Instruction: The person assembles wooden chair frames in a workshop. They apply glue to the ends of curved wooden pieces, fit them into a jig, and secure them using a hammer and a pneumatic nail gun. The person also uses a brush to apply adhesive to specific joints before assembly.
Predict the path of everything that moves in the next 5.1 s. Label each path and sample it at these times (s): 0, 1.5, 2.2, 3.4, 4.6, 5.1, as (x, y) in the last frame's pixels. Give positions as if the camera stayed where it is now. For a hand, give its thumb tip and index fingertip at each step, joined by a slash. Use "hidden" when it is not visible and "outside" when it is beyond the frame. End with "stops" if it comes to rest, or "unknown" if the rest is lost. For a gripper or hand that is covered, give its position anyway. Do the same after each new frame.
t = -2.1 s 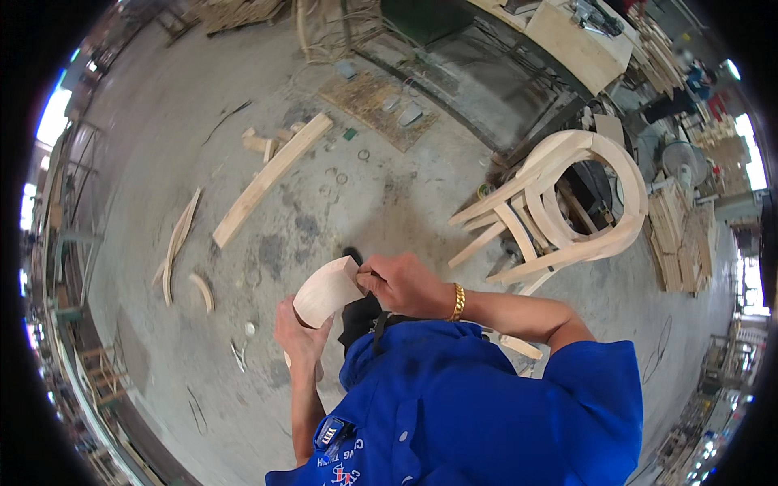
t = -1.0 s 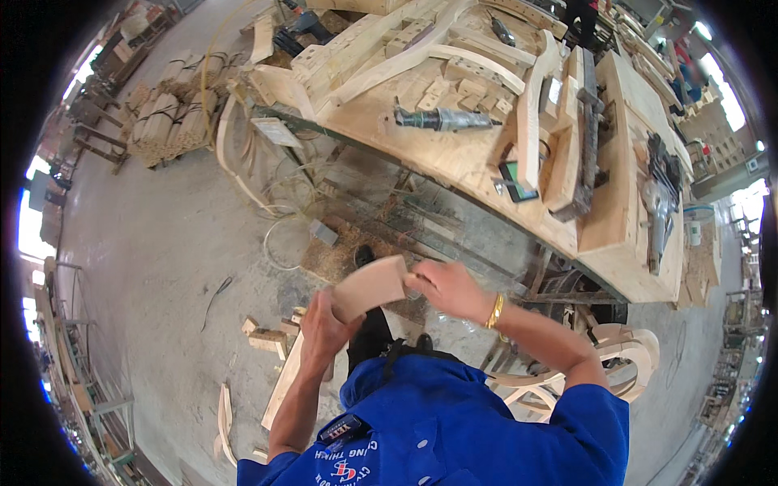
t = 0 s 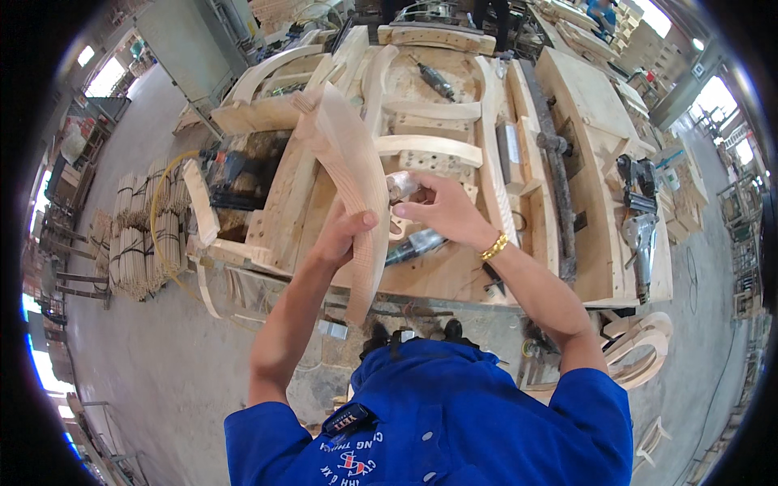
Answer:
curved wooden top rail: (359, 182) (396, 150) (393, 149) (401, 132) (387, 115) (412, 125)
plastic-wrapped bundle of dowels: (401, 186) (421, 176) (420, 175) (444, 147) (443, 122) (462, 126)
left hand: (375, 220)/(390, 188) (404, 183)/(416, 168) (403, 183)/(413, 164) (383, 138)/(427, 123) (357, 119)/(405, 90) (414, 128)/(436, 123)
right hand: (405, 195)/(408, 191) (426, 177)/(423, 170) (426, 167)/(429, 170) (468, 131)/(465, 141) (468, 105)/(465, 117) (488, 113)/(486, 123)

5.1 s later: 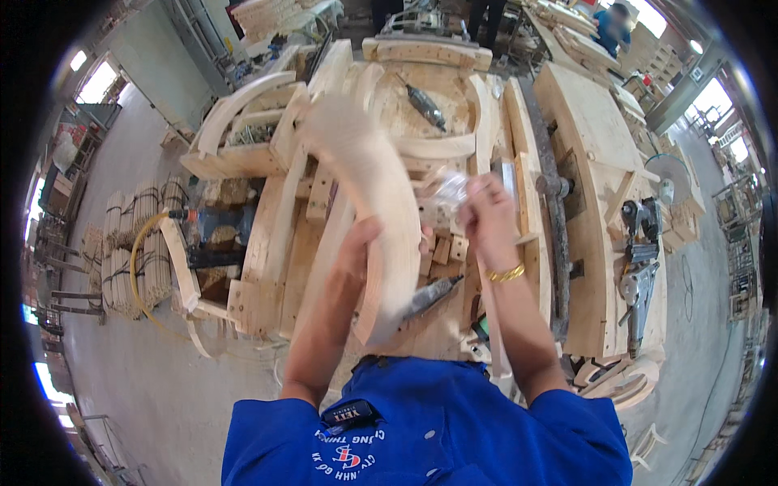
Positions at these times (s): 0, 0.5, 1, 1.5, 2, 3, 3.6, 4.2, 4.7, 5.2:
curved wooden top rail: (383, 207) (425, 229) (406, 241) (406, 241) (406, 241) (400, 241) (303, 160) (286, 198) (274, 159) (246, 180)
plastic-wrapped bundle of dowels: (445, 188) (489, 253) (470, 272) (445, 297) (440, 302) (416, 277) stops
short wooden dowel: hidden hidden hidden hidden (440, 284) (502, 266) (408, 248) (424, 250) (403, 203) (335, 170)
dark heavy hammer: (557, 215) (557, 215) (557, 215) (557, 215) (557, 215) (557, 215) hidden hidden (569, 208) (731, 276)
left hand: (384, 219)/(413, 196) (447, 259)/(440, 213) (449, 343)/(450, 318) (441, 325)/(441, 280) (437, 323)/(435, 292) (395, 267)/(379, 231) (323, 161)/(327, 159) (327, 192)/(293, 181) (268, 160)/(274, 148) (220, 183)/(235, 163)
right hand: (476, 179)/(473, 190) (491, 252)/(496, 255) (448, 340)/(457, 330) (463, 303)/(459, 274) (451, 307)/(456, 285) (511, 272)/(504, 267) (417, 268)/(425, 248) (425, 260)/(422, 255) (550, 219)/(562, 221) unknown

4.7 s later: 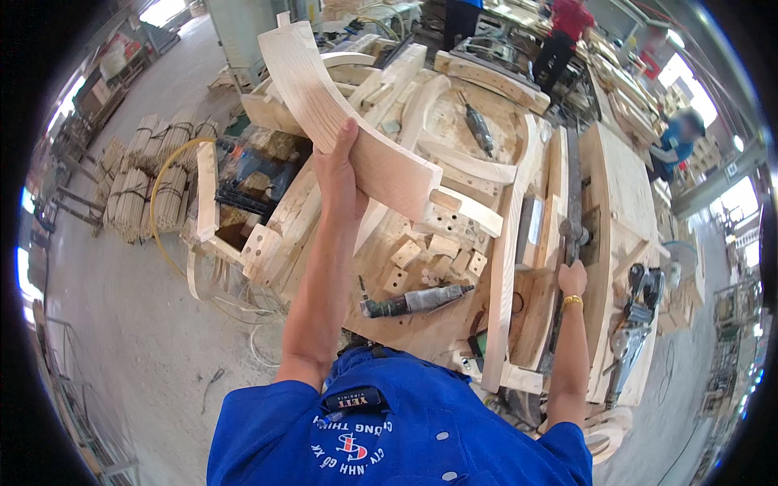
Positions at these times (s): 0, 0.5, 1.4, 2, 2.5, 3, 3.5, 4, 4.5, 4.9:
curved wooden top rail: (334, 128) (297, 138) (270, 142) (217, 148) (220, 141) (290, 158) (283, 165) (341, 191) (505, 132) (451, 110)
short wooden dowel: (444, 200) (389, 155) (362, 162) (327, 163) (365, 182) hidden hidden hidden hidden hidden
dark heavy hammer: (574, 252) (706, 284) (436, 219) (491, 206) (506, 214) (705, 228) (548, 220) (562, 265) stops
left hand: (339, 123)/(342, 116) (280, 129)/(298, 117) (247, 152)/(265, 136) (197, 149)/(222, 125) (198, 157)/(217, 132) (242, 144)/(261, 155) (258, 150)/(267, 146) (374, 161)/(354, 166) (447, 65)/(449, 76) (426, 86)/(429, 87)
right hand: (554, 259)/(563, 264) (740, 317)/(736, 252) (479, 254)/(478, 248) (488, 221)/(500, 184) (467, 231)/(471, 202) (719, 243)/(694, 171) (536, 239)/(521, 223) (563, 267)/(570, 266) (501, 124)/(486, 112) (475, 158)/(469, 160)

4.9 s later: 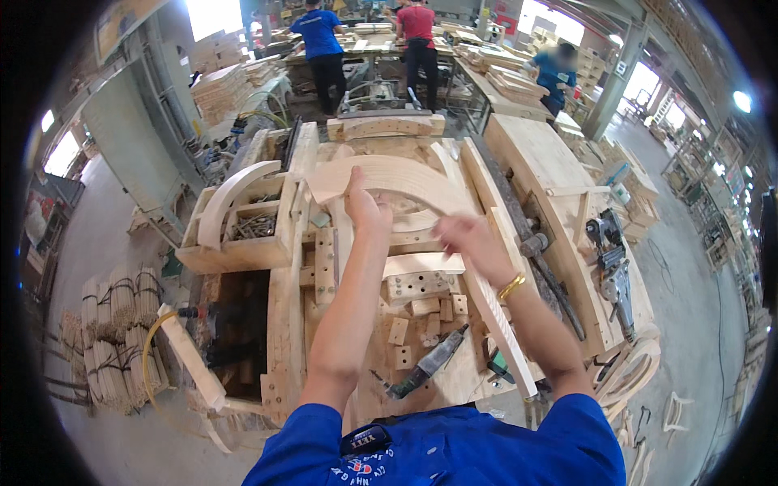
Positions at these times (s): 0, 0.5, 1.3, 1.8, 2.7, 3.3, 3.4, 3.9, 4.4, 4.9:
curved wooden top rail: (391, 175) (450, 143) (402, 118) (399, 114) (403, 119) (408, 119) (408, 118) (412, 115) (405, 116) (402, 120)
wooden chair back frame: (411, 222) (411, 222) (396, 241) (397, 240) (396, 242) stops
left hand: (363, 166)/(364, 163) (380, 184)/(373, 184) (346, 174)/(328, 172) (348, 173)/(330, 171) stops
right hand: (438, 220)/(432, 220) (444, 143)/(444, 142) (394, 117)/(392, 117) (392, 114)/(389, 114) (397, 119)/(392, 117) (395, 119)/(394, 119) (395, 118)/(392, 118) (395, 118)/(391, 116) (393, 117)/(389, 116) (390, 118)/(387, 121)

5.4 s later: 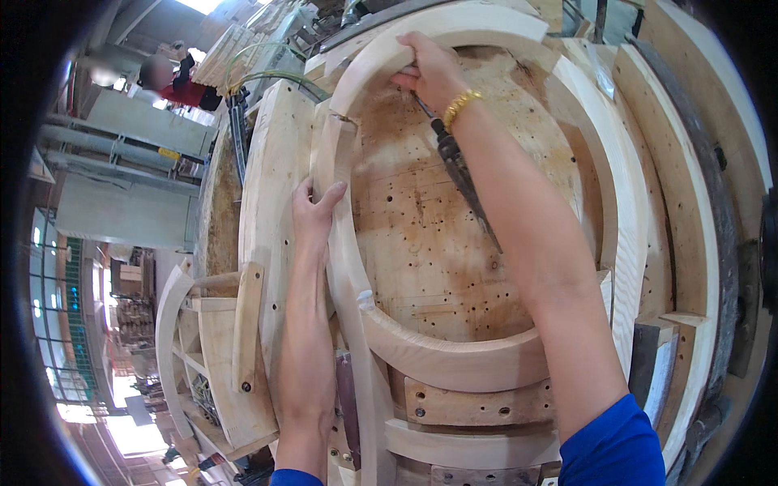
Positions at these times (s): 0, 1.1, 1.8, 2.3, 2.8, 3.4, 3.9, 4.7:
curved wooden top rail: (419, 27) (401, 54) (427, 42) (418, 42) (433, 43) (420, 50) stops
wooden chair back frame: (459, 362) (499, 331) (499, 332) (498, 336) (499, 335) (500, 337) (480, 348) (489, 339)
left hand: (342, 182)/(327, 175) (406, 126)/(377, 116) (523, 43)/(505, 52) (519, 44)/(509, 56) (529, 46)/(515, 60) (505, 315)/(480, 307) (511, 305)/(482, 295) (520, 318)/(496, 309)
right hand: (402, 36)/(401, 41) (594, 121)/(600, 92) (578, 119)/(584, 93) (576, 118)/(582, 95) (577, 117)/(586, 103) (623, 262)/(632, 193) outside outside

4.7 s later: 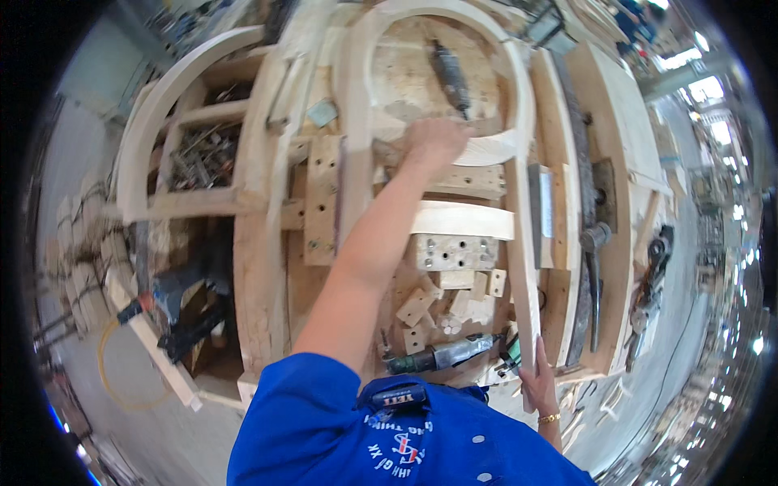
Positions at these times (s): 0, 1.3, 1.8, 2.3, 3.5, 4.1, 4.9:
dark heavy hammer: (593, 261) (603, 249) (723, 239) hidden (718, 215) hidden (554, 155)
left hand: (472, 130)/(448, 138) (455, 120)/(430, 126) (458, 124)/(435, 132) (453, 124)/(432, 133) (449, 123)/(425, 130) (446, 123)/(423, 129) (442, 124)/(417, 130)
right hand: (521, 370)/(540, 337) (601, 262)/(601, 271) (661, 219)/(657, 214) (710, 227)/(714, 205) (699, 224)/(686, 194) unknown

